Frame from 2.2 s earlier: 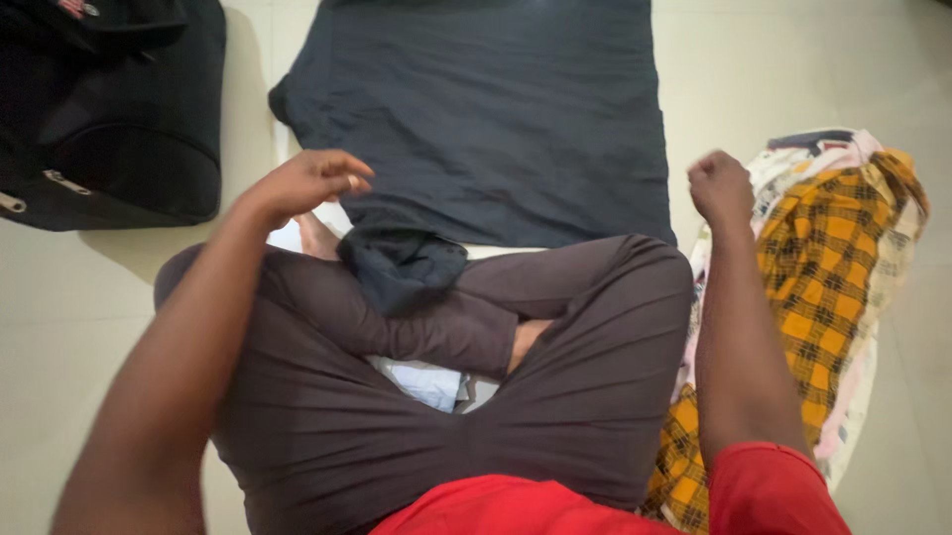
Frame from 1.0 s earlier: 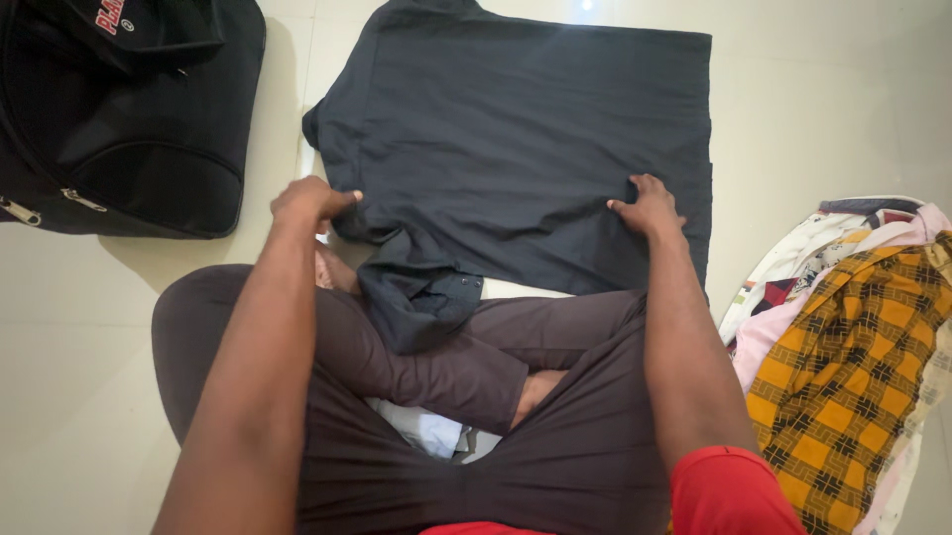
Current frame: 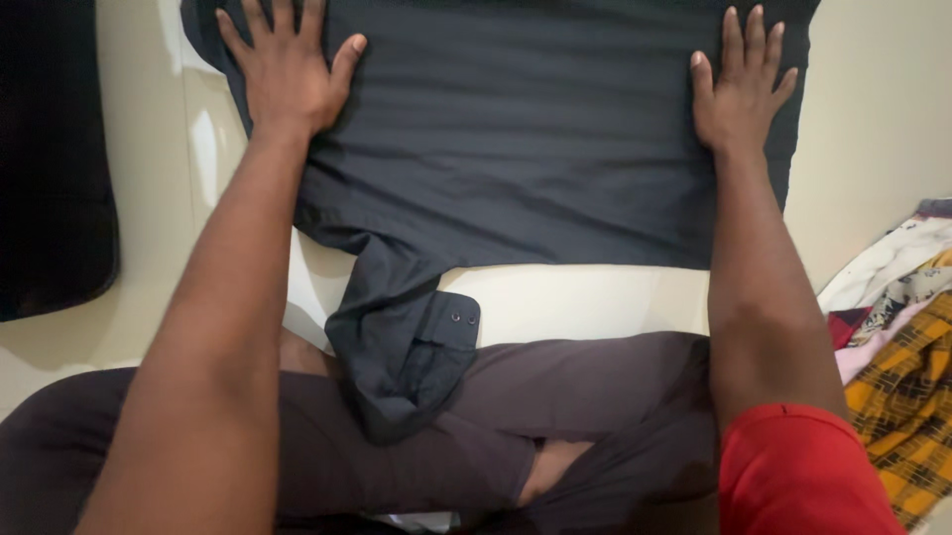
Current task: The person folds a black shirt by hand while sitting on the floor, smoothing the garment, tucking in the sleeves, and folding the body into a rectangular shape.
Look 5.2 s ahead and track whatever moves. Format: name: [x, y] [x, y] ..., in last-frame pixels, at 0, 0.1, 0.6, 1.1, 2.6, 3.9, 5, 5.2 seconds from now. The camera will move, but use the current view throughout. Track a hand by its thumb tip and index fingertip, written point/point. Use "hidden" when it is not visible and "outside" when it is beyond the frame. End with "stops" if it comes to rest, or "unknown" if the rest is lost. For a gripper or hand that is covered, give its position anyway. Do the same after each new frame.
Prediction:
black long-sleeved shirt: [521, 82] [517, 90] [496, 121] [502, 124] [522, 213] [521, 187] [533, 182] [532, 164]
left hand: [357, 38]/outside [355, 51]/outside [401, 105]/[361, 29] [412, 110]/[371, 45] [373, 308]/[296, 269] [340, 288]/[291, 269] [314, 299]/[317, 286] [309, 298]/[319, 273]
right hand: [694, 58]/[732, 12] [692, 68]/[728, 23] [550, 118]/[582, 64] [738, 111]/[771, 80] [500, 348]/[511, 335] [660, 288]/[655, 277] [699, 309]/[693, 294] [706, 306]/[698, 287]

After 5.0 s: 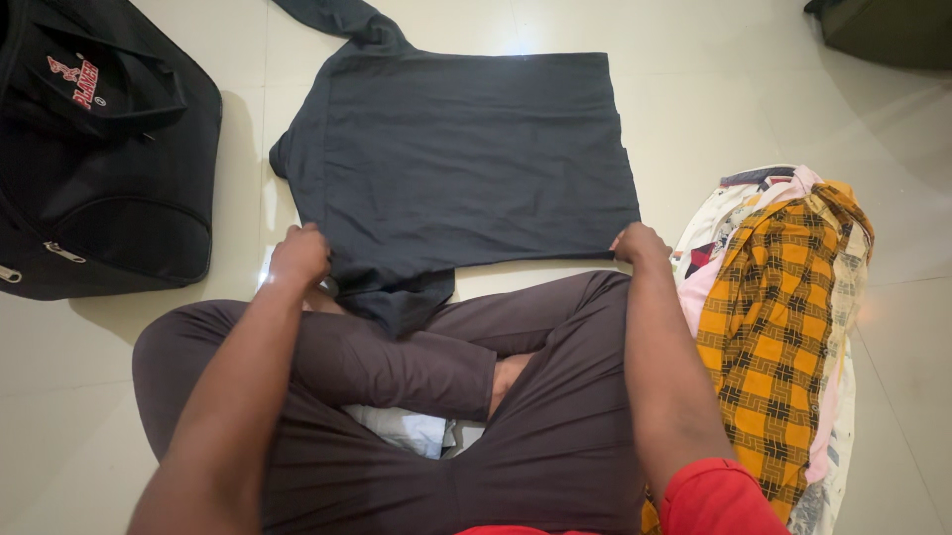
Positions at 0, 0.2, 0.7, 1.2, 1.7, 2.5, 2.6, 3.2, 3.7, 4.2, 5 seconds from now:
black long-sleeved shirt: [464, 153] [463, 147] [465, 122] [452, 141] [464, 130] [459, 128] [463, 136] [443, 134] [442, 132] [446, 134] [454, 141]
left hand: [320, 259]/[322, 252] [316, 264]/[324, 248] [307, 190]/[311, 180] [316, 178]/[313, 171] [330, 178]/[323, 179] [324, 184]/[321, 185] [327, 183]/[321, 187] [299, 170]/[295, 182] [316, 186]/[295, 185] [313, 179]/[307, 186] [313, 173]/[312, 185]
right hand: [619, 260]/[613, 250] [627, 260]/[619, 248] [648, 190]/[655, 182] [539, 180]/[552, 173] [414, 285]/[399, 274] [463, 130]/[455, 121] [498, 106]/[501, 97] [643, 171]/[643, 167] [615, 198]/[630, 181] [620, 181]/[633, 158] [615, 188]/[629, 161]

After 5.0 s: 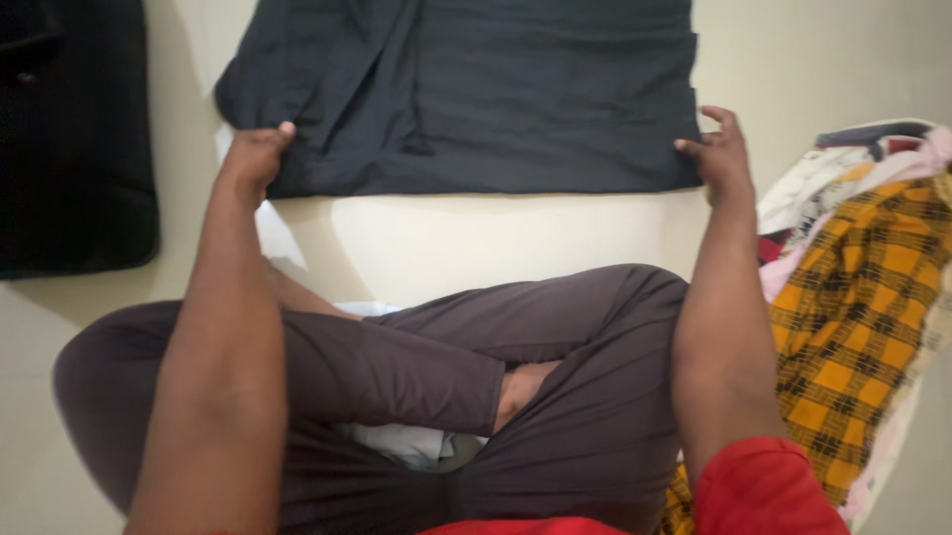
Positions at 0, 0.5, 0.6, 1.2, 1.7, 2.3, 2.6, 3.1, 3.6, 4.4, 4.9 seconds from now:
black long-sleeved shirt: [473, 80] [476, 87] [476, 87] [458, 81] [481, 82] [490, 78] [483, 82] [481, 77] [469, 83] [489, 108] [463, 98]
left hand: [290, 128]/[291, 140] [239, 108]/[235, 113] [305, 117]/[293, 114] [353, 137]/[317, 98] [315, 121]/[298, 112] [319, 146]/[298, 134] [307, 148]/[296, 132] [344, 145]/[329, 135] [373, 165]/[321, 121] [370, 219]/[303, 169] [363, 111]/[335, 90]
right hand: [678, 151]/[703, 114] [660, 115]/[669, 106] [603, 114]/[611, 98] [590, 133]/[613, 82] [632, 136]/[662, 103] [526, 184]/[533, 164] [522, 180]/[530, 164] [473, 153]/[476, 133] [582, 157]/[588, 114] [556, 185]/[592, 185] [523, 165]/[547, 168]

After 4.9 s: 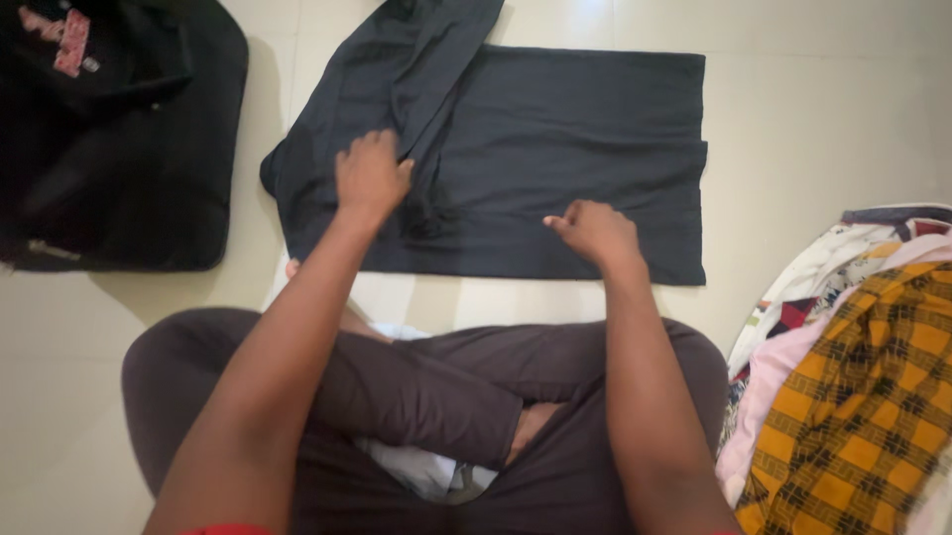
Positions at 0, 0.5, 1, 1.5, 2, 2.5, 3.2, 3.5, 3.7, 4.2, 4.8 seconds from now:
black long-sleeved shirt: [498, 160] [494, 143] [496, 163] [486, 172] [485, 158] [482, 160] [480, 155] [476, 154] [472, 158] [485, 152] [481, 150]
left hand: [411, 166]/[390, 147] [464, 9]/outside [529, 263]/[552, 196] [382, 243]/[369, 193] [365, 204]/[368, 195] [363, 209]/[366, 197] [373, 239]/[359, 198] [443, 185]/[434, 156] [429, 188]/[429, 175] [511, 209]/[488, 168] [406, 181]/[379, 149]
right hand: [547, 221]/[569, 226] [536, 183]/[557, 170] [663, 161]/[587, 174] [598, 220]/[617, 178] [663, 229]/[636, 219] [648, 204]/[652, 182] [648, 221]/[664, 194] [642, 215]/[655, 190] [643, 222]/[655, 198] [589, 245]/[620, 219] [594, 241]/[626, 216]

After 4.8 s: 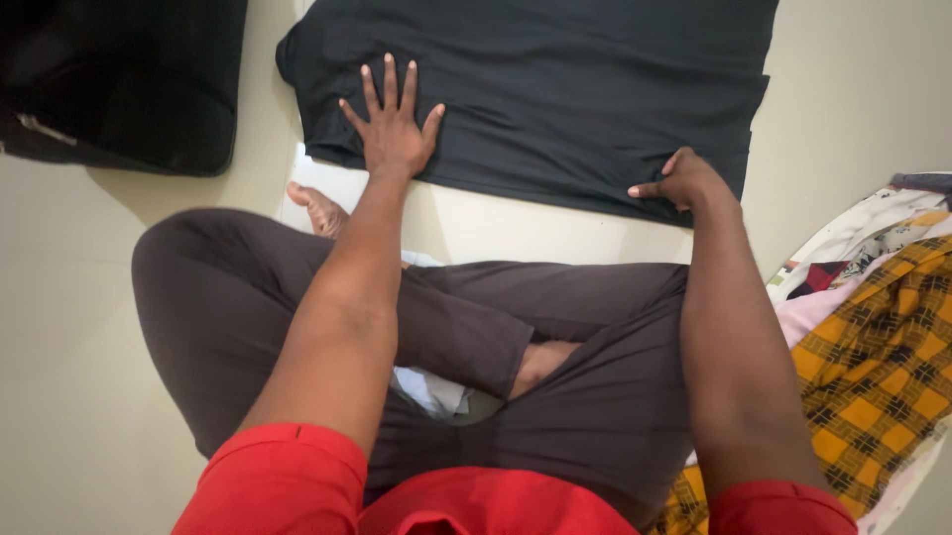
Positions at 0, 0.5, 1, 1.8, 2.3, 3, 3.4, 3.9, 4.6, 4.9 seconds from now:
black long-sleeved shirt: [528, 80] [520, 84] [516, 83] [514, 86] [521, 89] [530, 103] [526, 108] [521, 104] [540, 101] [532, 77]
left hand: [440, 108]/[410, 65] [442, 87]/[403, 38] [490, 146]/[455, 98] [474, 119]/[469, 101] [490, 128]/[460, 79] [502, 136]/[473, 78] [531, 94]/[516, 41] [529, 97]/[509, 38] [484, 28]/outside outside
right hand: [633, 200]/[672, 175] [617, 190]/[647, 175] [630, 174]/[649, 170] [696, 160]/[717, 145] [627, 192]/[663, 170] [661, 126]/[664, 118] [687, 113]/[661, 103] [761, 94]/[744, 91] [774, 28]/[776, 27] outside

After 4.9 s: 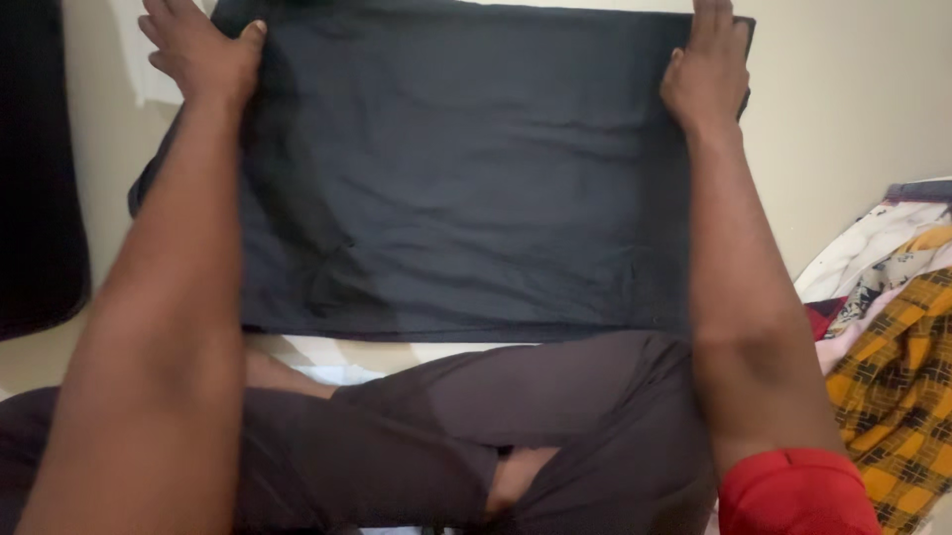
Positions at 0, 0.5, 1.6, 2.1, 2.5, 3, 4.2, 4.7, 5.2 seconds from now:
black long-sleeved shirt: [469, 175] [466, 207] [467, 262] [467, 268] [468, 255] [474, 263] [438, 239] [451, 226] [481, 236]
left hand: [255, 30]/outside [254, 85]/[227, 60] [256, 219]/[268, 182] [260, 212]/[250, 167] [260, 205]/[241, 158] [154, 175]/[127, 140] [372, 210]/[332, 167] [354, 211]/[324, 165] [329, 259]/[304, 241]
right hand: [682, 61]/[704, 4] [708, 136]/[709, 124] [703, 270]/[704, 258] [732, 255]/[719, 244] [688, 243]/[704, 217] [641, 243]/[650, 207] [545, 199]/[554, 155] [630, 222]/[639, 202] [527, 285]/[533, 267]

